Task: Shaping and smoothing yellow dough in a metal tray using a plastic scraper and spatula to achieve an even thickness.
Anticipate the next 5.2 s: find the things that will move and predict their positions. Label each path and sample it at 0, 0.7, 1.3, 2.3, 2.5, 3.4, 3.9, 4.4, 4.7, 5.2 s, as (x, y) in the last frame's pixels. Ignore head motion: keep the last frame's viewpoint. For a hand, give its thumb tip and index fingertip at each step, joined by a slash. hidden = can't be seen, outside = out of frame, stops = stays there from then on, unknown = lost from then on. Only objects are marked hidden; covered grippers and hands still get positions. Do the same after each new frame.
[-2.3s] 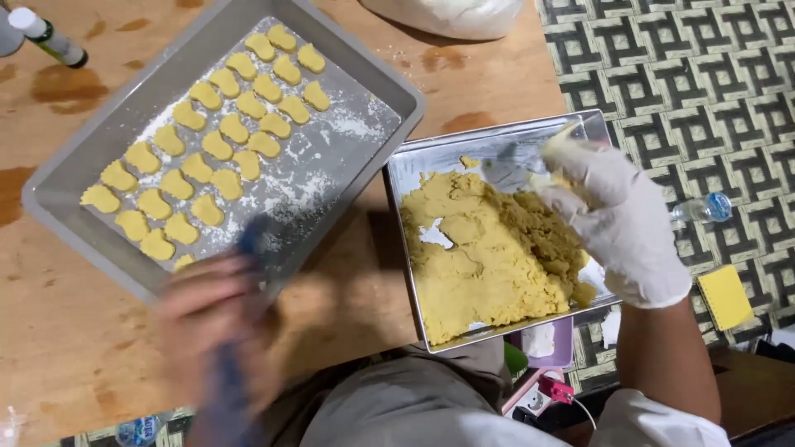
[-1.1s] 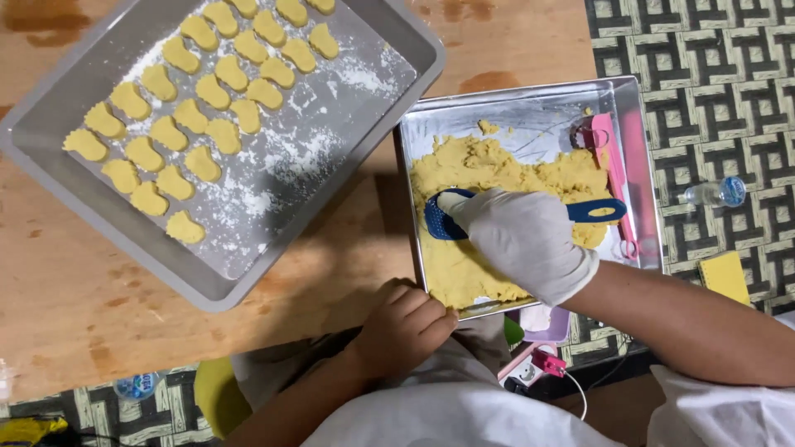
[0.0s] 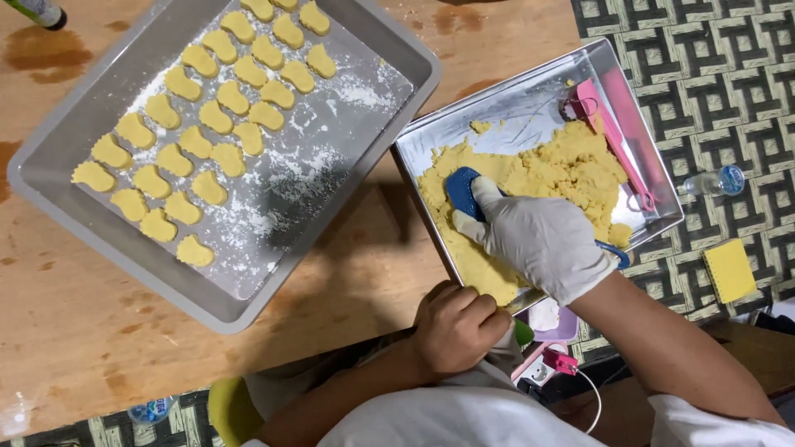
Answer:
blue plastic spatula: (528, 223) (551, 225) (557, 286) (518, 269) (542, 277) (517, 277) (606, 284) (533, 291) (525, 295) (530, 270)
square metal tray: (538, 180) (544, 199) (546, 195) (542, 213) (545, 199) stops
yellow dough mass: (515, 205) (509, 220) (518, 220) (509, 215) (513, 208) (509, 215) (511, 226) (515, 218) stops
left hand: (499, 302)/(492, 322) (436, 293)/(438, 304) (446, 300)/(417, 305) (443, 309)/(420, 309) (440, 304)/(419, 303) (431, 301)/(418, 305) (429, 306)/(423, 290) (431, 308)/(424, 275) stops
right hand: (458, 222)/(482, 181) (498, 250)/(498, 228) (515, 303)/(524, 299) (544, 279)/(550, 258) (548, 295)/(548, 279) (490, 255)/(511, 264) (522, 307)/(510, 261) (469, 311)/(490, 281) (454, 306)/(492, 291) (469, 277)/(469, 269)

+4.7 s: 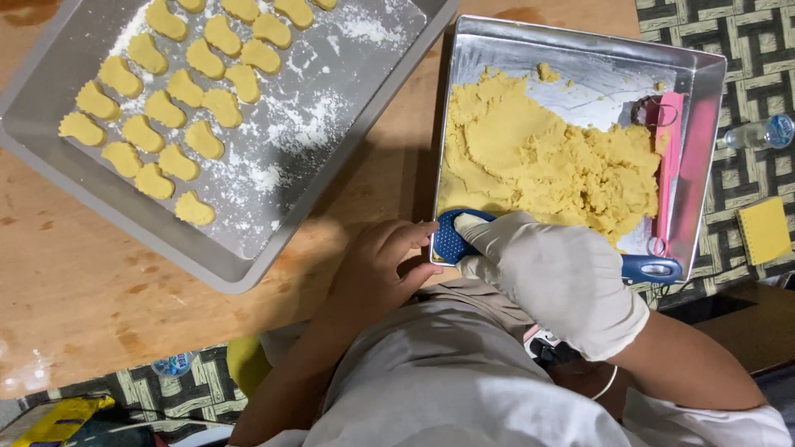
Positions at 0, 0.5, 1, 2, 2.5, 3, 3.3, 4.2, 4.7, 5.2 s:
blue plastic spatula: (544, 253) (551, 226) (498, 182) (533, 147) (542, 111) (612, 167) (551, 230) (560, 150) (543, 231) (532, 204)
square metal tray: (576, 151) (575, 150) (574, 145) (580, 152) (577, 161) (568, 181) (568, 176) (573, 182) (572, 178) (568, 175)
yellow dough mass: (538, 170) (535, 171) (534, 165) (539, 180) (529, 195) (525, 209) (525, 203) (528, 207) (528, 196) (526, 197)
left hand: (441, 266)/(435, 229) (440, 267)/(434, 225) (444, 263)/(432, 231) (440, 273)/(433, 270) (449, 277)/(433, 274) (451, 298)/(429, 300) (448, 286)/(437, 300) (450, 284)/(448, 293) (449, 278)/(450, 289) (453, 291)/(442, 292)
right hand: (466, 265)/(508, 250) (483, 234)/(484, 225) (426, 149)/(420, 145) (522, 109)/(549, 79) (495, 103)/(503, 66) (576, 189)/(574, 140) (507, 242)/(499, 188) (516, 149)/(492, 84) (480, 247)/(505, 221) (449, 195)/(492, 195)

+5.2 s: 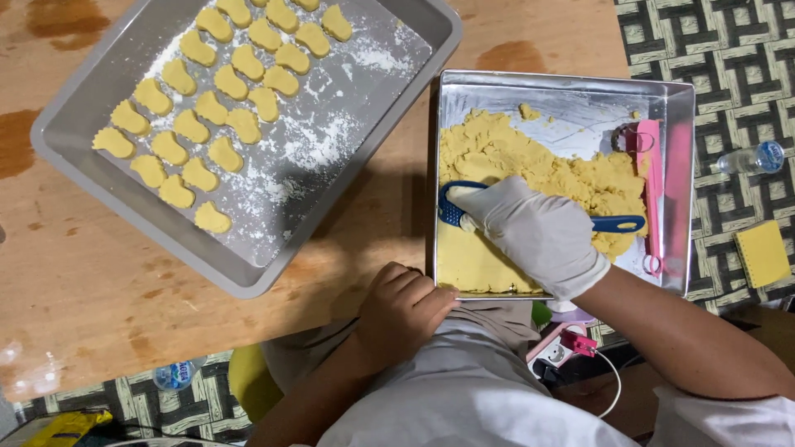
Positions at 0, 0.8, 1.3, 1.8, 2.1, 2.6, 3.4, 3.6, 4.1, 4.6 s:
blue plastic spatula: (532, 215) (536, 137) (555, 187) (538, 242) (539, 176) (547, 122) (543, 265) (543, 235) (543, 152) (547, 215)
left hand: (457, 297)/(446, 298) (468, 312)/(450, 299) (462, 299)/(453, 301) (464, 300)/(454, 301) (464, 298)/(450, 303) (465, 301)/(451, 303) (458, 299)/(450, 306) (459, 299)/(451, 305) (458, 299)/(448, 306) (456, 305)/(448, 302)
right hand: (453, 206)/(493, 207) (469, 131)/(468, 110) (477, 176)/(476, 162) (471, 260)/(454, 227) (473, 189)/(458, 169) (490, 145)/(467, 117) (497, 275)/(463, 251) (499, 236)/(458, 218) (494, 162)/(469, 129) (514, 224)/(486, 201)

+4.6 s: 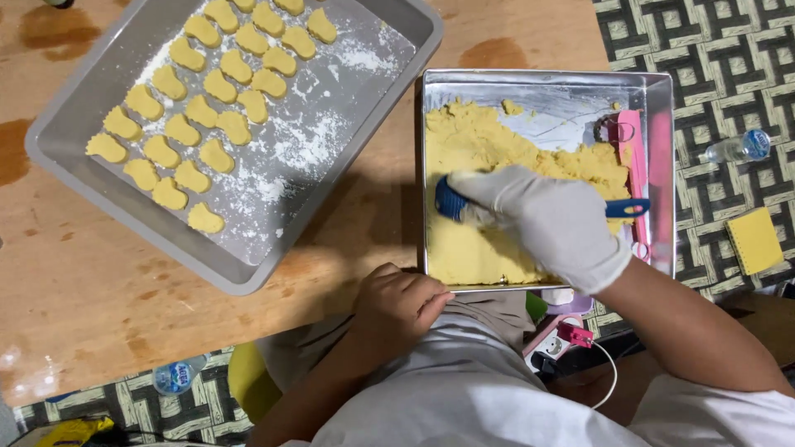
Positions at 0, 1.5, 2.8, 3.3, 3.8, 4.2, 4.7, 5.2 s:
blue plastic spatula: (534, 204) (541, 153) (552, 193) (545, 138) (558, 164) (579, 181) (586, 184) (588, 243)
left hand: (449, 294)/(440, 292) (452, 291)/(426, 298) (499, 276)/(491, 287) (494, 280)/(488, 290) (495, 278)/(492, 293) (500, 281)/(492, 291) (505, 271)/(504, 274) (508, 265)/(502, 277)
right hand: (503, 214)/(474, 192) (479, 135)/(474, 132) (508, 203)/(501, 191) (493, 132)/(477, 109) (503, 162)/(497, 125) (522, 181)/(513, 149) (539, 179)/(531, 144) (535, 234)/(532, 224)

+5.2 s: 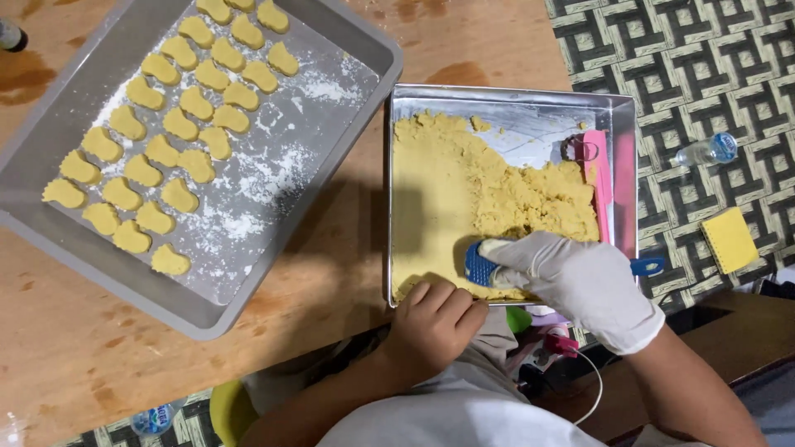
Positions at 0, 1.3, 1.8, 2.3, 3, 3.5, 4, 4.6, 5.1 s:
blue plastic spatula: (556, 266) (544, 176) (596, 227) (573, 207) (558, 161) (531, 192) (559, 252) (519, 190) (523, 154)
square metal tray: (512, 199) (506, 186) (508, 197) (508, 204) (507, 208) (500, 206) (503, 213) stops
yellow dough mass: (478, 214) (471, 206) (474, 214) (471, 220) (470, 219) (465, 216) (468, 224) stops
left hand: (477, 296)/(472, 307) (489, 287)/(474, 302) (489, 304)/(464, 303) (493, 313)/(460, 315) (485, 314)/(459, 314) (487, 308)/(462, 316) (489, 316)/(463, 320) (392, 234)/(377, 197) (383, 231)/(376, 198)
right hand: (505, 258)/(502, 247) (467, 171)/(489, 175) (536, 230)/(519, 194) (478, 195)/(527, 215) (485, 135)/(508, 132) (481, 180)/(473, 159) (498, 236)/(489, 207) (466, 175)/(456, 150) (475, 164)/(468, 141)

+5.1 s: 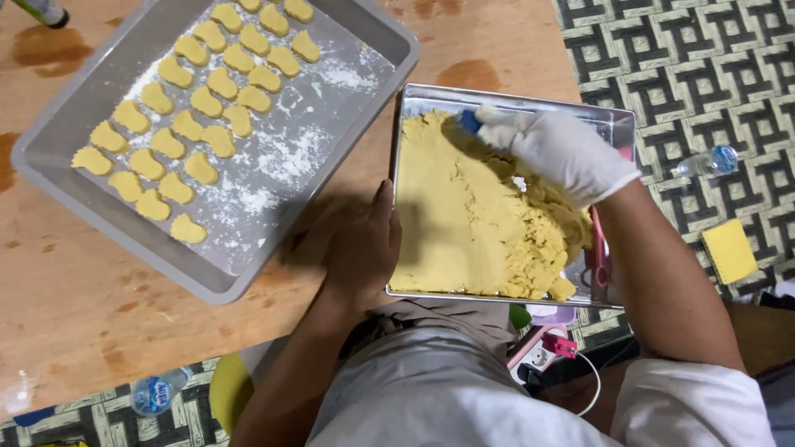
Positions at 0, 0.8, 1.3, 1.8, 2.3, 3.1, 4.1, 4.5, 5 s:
blue plastic spatula: (534, 143) (561, 214) (524, 175) (467, 199) (493, 166) (472, 165) (495, 175) (530, 165) (525, 196)
square metal tray: (514, 199) (519, 217) (506, 202) (515, 206) (511, 204) (511, 201) (530, 198) (532, 206) (529, 167)
yellow dough mass: (478, 211) (485, 236) (474, 220) (487, 228) (482, 225) (480, 219) (501, 218) (500, 224) (509, 199)
left hand: (396, 214)/(390, 183) (414, 257)/(395, 207) (406, 261)/(382, 206) (412, 263)/(384, 209) (411, 247)/(384, 199) (395, 191)/(372, 153) (418, 197)/(392, 139) (417, 196)/(390, 139) (411, 218)/(372, 164)
right hand: (488, 150)/(482, 130) (542, 196)/(549, 207) (489, 167)/(499, 172) (453, 194)/(480, 175) (477, 161)/(477, 139) (415, 171)/(408, 138) (445, 169)/(457, 150) (480, 162)/(464, 148) (470, 194)/(474, 149)

